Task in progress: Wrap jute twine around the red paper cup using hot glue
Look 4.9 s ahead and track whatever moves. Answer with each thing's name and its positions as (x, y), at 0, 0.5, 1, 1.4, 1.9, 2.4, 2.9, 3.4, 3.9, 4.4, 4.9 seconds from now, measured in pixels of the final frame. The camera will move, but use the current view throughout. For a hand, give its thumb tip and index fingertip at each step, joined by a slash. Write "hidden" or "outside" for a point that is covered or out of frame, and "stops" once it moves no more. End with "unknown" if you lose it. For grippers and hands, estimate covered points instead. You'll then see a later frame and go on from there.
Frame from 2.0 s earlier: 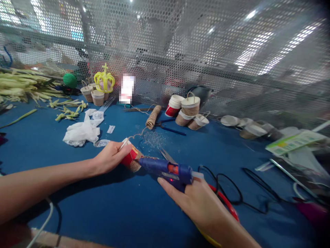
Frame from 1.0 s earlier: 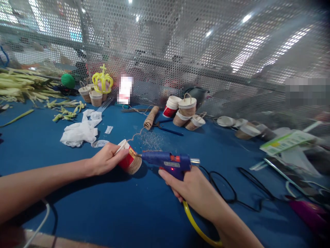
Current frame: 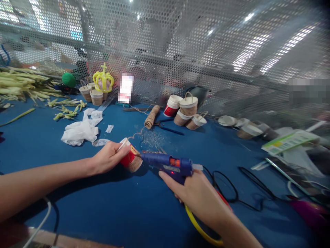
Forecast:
red paper cup partly wrapped in twine: (131, 158) (131, 157) (132, 157) (133, 162) (135, 173) (134, 166) (136, 171) (136, 174) (137, 175) (136, 178) (136, 160)
blue hot glue gun: (170, 166) (169, 157) (177, 146) (185, 141) (185, 149) stops
jute twine strand: (136, 134) (136, 134) (136, 134) (136, 134) (139, 143) (153, 151) (152, 155) (151, 155) (149, 155) (149, 151) (142, 142)
left hand: (130, 146)/(119, 159) (130, 149)/(118, 160) (128, 148)/(118, 160) (130, 153)/(120, 166) (132, 163)/(123, 174) (136, 152)/(133, 164) (137, 161)/(135, 172) (135, 166)/(129, 181) (134, 169)/(126, 184) (130, 173)/(119, 187) (128, 168)/(134, 174)
right hand: (161, 171)/(165, 178) (160, 164)/(177, 188) (170, 155)/(171, 156) (183, 142)/(188, 153) (143, 148)/(135, 160) (159, 139)/(153, 142) (156, 142)/(151, 146) (152, 144)/(147, 150) (147, 148)/(143, 154) (142, 154)/(141, 163) (155, 143)/(151, 158)

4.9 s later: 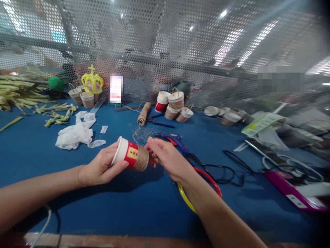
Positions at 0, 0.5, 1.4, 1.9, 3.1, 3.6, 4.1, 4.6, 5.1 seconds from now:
red paper cup partly wrapped in twine: (132, 155) (130, 153) (132, 163) (132, 164) (126, 154) (126, 152) stops
blue hot glue gun: (175, 140) (175, 140) (175, 140) (175, 140) (175, 140) (178, 128) (159, 151) (157, 157) (156, 160)
jute twine strand: (136, 138) (135, 141) (142, 151) (143, 142) (129, 129) stops
left hand: (125, 163)/(131, 167) (131, 151)/(136, 150) (133, 162)/(135, 164) (135, 167)/(133, 169) (128, 144)/(125, 156) (126, 141)/(122, 155) (126, 140)/(126, 152) stops
right hand: (147, 137)/(146, 151) (139, 148)/(140, 148) (140, 146)/(140, 151) (137, 148)/(140, 155) (174, 130)/(173, 127) (177, 139)/(178, 136) (150, 160)/(153, 166) (150, 165)/(152, 167) (150, 168)/(152, 172)

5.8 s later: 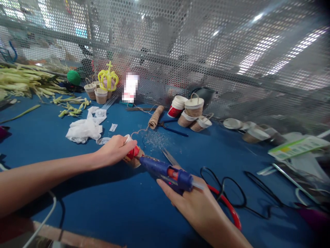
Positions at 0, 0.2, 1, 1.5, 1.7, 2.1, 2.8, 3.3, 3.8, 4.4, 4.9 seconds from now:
blue hot glue gun: (170, 174) (170, 172) (172, 168) (172, 167) (171, 166) (171, 163) (173, 169) (169, 173) (172, 163) (170, 174) (174, 165)

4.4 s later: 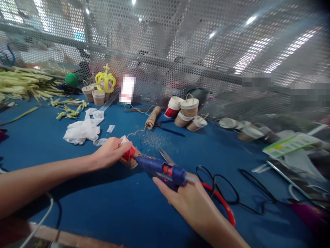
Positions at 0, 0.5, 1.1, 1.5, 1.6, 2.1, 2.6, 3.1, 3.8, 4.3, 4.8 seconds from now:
red paper cup partly wrapped in twine: (130, 154) (131, 156) (132, 158) (131, 157) (131, 158) (134, 170) (133, 168) (132, 168) (135, 172) stops
blue hot glue gun: (164, 172) (168, 163) (179, 150) (184, 141) (182, 143) (182, 148) stops
jute twine strand: (137, 132) (137, 132) (137, 132) (137, 132) (137, 132) (139, 137) (148, 154) (148, 157) (149, 157) (148, 155) (149, 148)
left hand: (133, 143)/(134, 158) (133, 146)/(129, 159) (134, 148)/(122, 161) (131, 146)/(127, 160) (131, 147)/(128, 160) (134, 159)/(121, 171) (137, 154)/(133, 167) (136, 153)/(135, 166) (137, 160)/(133, 174) (134, 162)/(130, 178) (136, 162)/(130, 179)
right hand: (156, 177)/(158, 181) (158, 171)/(167, 182) (170, 157)/(175, 161) (181, 142)/(185, 151) (179, 143)/(185, 152) (133, 144)/(129, 147) (153, 142)/(153, 145) (156, 144)/(154, 149) (152, 146)/(151, 151) (147, 149)/(147, 155) (147, 150)/(147, 157)

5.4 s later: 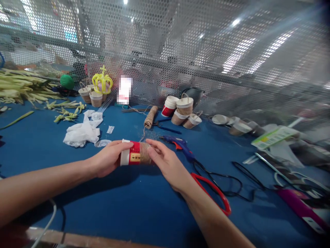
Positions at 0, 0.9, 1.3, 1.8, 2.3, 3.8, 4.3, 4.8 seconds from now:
red paper cup partly wrapped in twine: (136, 153) (136, 148) (136, 149) (136, 149) (139, 155) (135, 161) (134, 157) (133, 154)
blue hot glue gun: (179, 144) (179, 144) (179, 144) (179, 144) (179, 144) (179, 144) (180, 142) (175, 160)
left hand: (136, 143)/(142, 146) (140, 156)/(146, 149) (140, 153)/(144, 147) (138, 146)/(142, 146) (139, 158)/(140, 161) (139, 153)/(135, 162) (138, 151)/(129, 161) (136, 142)/(135, 153)
right hand: (148, 147)/(145, 141) (145, 155)/(147, 144) (145, 153)/(147, 143) (143, 155)/(146, 142) (163, 140)/(157, 140) (185, 134)/(179, 132) (180, 143)/(179, 144) (164, 167)/(164, 171)

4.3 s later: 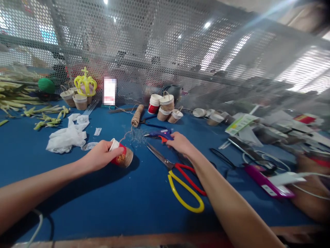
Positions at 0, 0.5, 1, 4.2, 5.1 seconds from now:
blue hot glue gun: (164, 136) (157, 152) (152, 159) (152, 163) (153, 165)
left hand: (125, 149)/(118, 160) (122, 140)/(122, 151) (122, 142)/(123, 150) (121, 143)/(124, 152) (122, 143)/(124, 154)
right hand: (165, 137)/(164, 138) (149, 160)/(149, 164) (146, 164)/(149, 167) (150, 167)/(150, 171) (149, 168)/(153, 173)

